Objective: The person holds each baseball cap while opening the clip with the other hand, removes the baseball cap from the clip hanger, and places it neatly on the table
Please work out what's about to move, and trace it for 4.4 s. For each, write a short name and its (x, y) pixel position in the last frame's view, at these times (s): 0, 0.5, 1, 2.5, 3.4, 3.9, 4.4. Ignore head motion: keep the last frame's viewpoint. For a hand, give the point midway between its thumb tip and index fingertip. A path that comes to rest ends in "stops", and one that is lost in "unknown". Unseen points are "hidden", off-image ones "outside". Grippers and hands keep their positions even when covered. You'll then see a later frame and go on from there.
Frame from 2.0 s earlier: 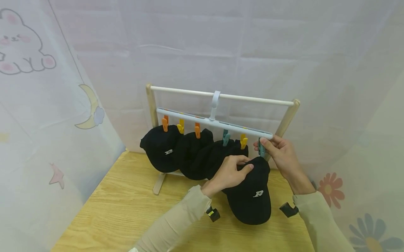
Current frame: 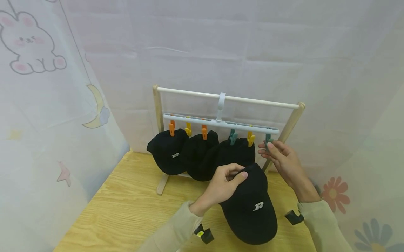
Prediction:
black baseball cap with white R: (249, 203) (245, 205) (245, 203) (237, 207) (229, 213) (219, 213) (213, 212)
left hand: (252, 174) (247, 175) (246, 175) (236, 180) (222, 185) (210, 188) (201, 189)
right hand: (271, 145) (271, 161) (272, 186) (262, 227) (259, 229) unknown

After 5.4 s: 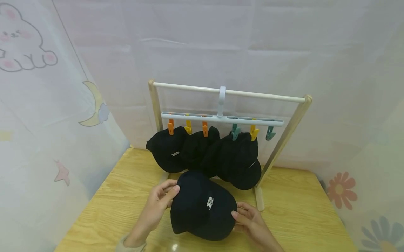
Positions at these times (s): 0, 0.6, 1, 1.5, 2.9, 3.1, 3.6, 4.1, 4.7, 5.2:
black baseball cap with white R: (202, 206) (194, 205) (186, 204) (180, 203) (171, 210) (170, 210) (169, 211) stops
left hand: (185, 187) (176, 186) (168, 185) (160, 184) (152, 191) (151, 190) (150, 190) stops
right hand: (237, 212) (229, 211) (221, 210) (215, 210) (202, 215) (201, 215) (199, 216) (198, 217) stops

